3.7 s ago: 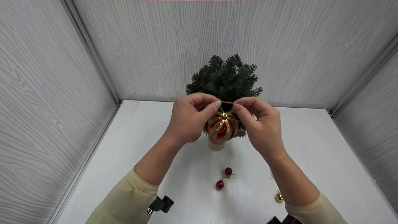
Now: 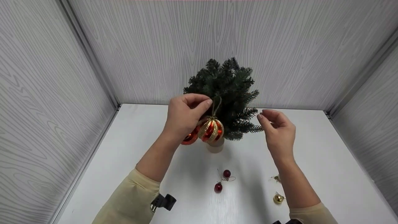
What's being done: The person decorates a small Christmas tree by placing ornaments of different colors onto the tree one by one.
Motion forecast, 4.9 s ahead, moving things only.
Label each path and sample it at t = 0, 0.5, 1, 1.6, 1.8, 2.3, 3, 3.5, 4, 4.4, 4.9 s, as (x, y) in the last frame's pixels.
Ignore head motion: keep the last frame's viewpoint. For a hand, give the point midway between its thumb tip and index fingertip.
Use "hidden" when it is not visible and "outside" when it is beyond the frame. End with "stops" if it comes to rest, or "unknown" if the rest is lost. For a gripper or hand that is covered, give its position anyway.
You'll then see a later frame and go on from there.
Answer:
small shiny red ornament: (218, 187) (218, 187) (218, 187) (218, 187) (218, 187) (228, 184) (230, 182) stops
left hand: (209, 99) (193, 115) (195, 153) (214, 171) (220, 173) (230, 177) (237, 177) stops
right hand: (257, 111) (258, 121) (254, 127) (254, 128) stops

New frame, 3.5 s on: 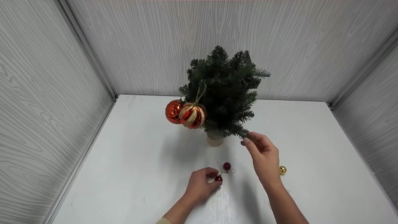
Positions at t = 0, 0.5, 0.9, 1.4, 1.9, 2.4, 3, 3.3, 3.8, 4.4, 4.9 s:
small shiny red ornament: (218, 179) (220, 178) (220, 178) (219, 178) (218, 175) (220, 172) (223, 173) (223, 174) (231, 170) stops
left hand: (218, 175) (221, 175) (221, 174) (220, 174) (218, 171) (221, 168) (224, 168) (224, 169) (222, 167) (229, 162) (229, 157)
right hand: (243, 134) (243, 134) (243, 134) (243, 134) (246, 142) (237, 153) (233, 155) (234, 157) stops

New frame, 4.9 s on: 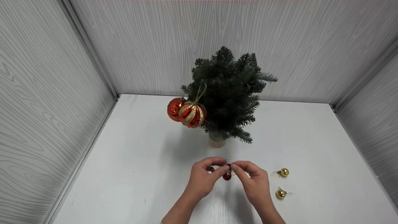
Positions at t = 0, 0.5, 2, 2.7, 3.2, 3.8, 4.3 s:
small shiny red ornament: (227, 175) (228, 173) (216, 151) (218, 147) (217, 146) (215, 148) (214, 151)
left hand: (226, 160) (223, 159) (211, 135) (212, 131) (211, 132) (210, 133) (211, 136)
right hand: (229, 162) (229, 160) (222, 139) (222, 134) (220, 133) (220, 134) (220, 138)

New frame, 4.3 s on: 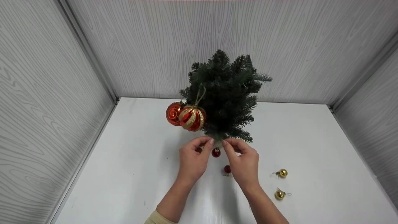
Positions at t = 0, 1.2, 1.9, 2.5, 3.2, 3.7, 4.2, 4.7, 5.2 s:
left hand: (211, 138) (213, 141) (211, 144) (210, 156) (223, 162) (228, 159) (231, 159) (234, 162) (235, 161)
right hand: (220, 140) (230, 145) (245, 137) (244, 136) (244, 138) (242, 139) stops

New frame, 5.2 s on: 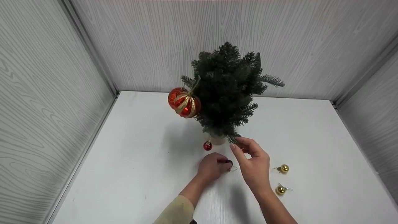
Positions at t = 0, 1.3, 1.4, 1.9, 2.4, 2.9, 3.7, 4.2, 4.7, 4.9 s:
small dark red ornament: (229, 164) (222, 158) (222, 158) (224, 157) (225, 157) (224, 159) (236, 170) stops
left hand: (228, 161) (222, 156) (223, 156) (224, 154) (225, 154) (223, 156) (223, 160) (233, 162) (236, 163) (237, 163)
right hand: (230, 139) (239, 156) (239, 157) (233, 162) (232, 162) (237, 160) stops

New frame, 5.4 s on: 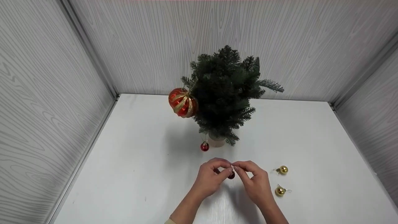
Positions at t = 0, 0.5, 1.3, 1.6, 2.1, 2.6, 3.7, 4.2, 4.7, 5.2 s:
small dark red ornament: (231, 175) (228, 174) (233, 169) (233, 166) (231, 158) (231, 152) stops
left hand: (230, 166) (228, 164) (229, 161) (229, 156) (227, 148) (226, 141) (226, 141) (226, 146) (226, 143) (226, 140)
right hand: (231, 162) (231, 164) (237, 158) (237, 155) (236, 148) (236, 142) (234, 140) (236, 144) (237, 142) (234, 139)

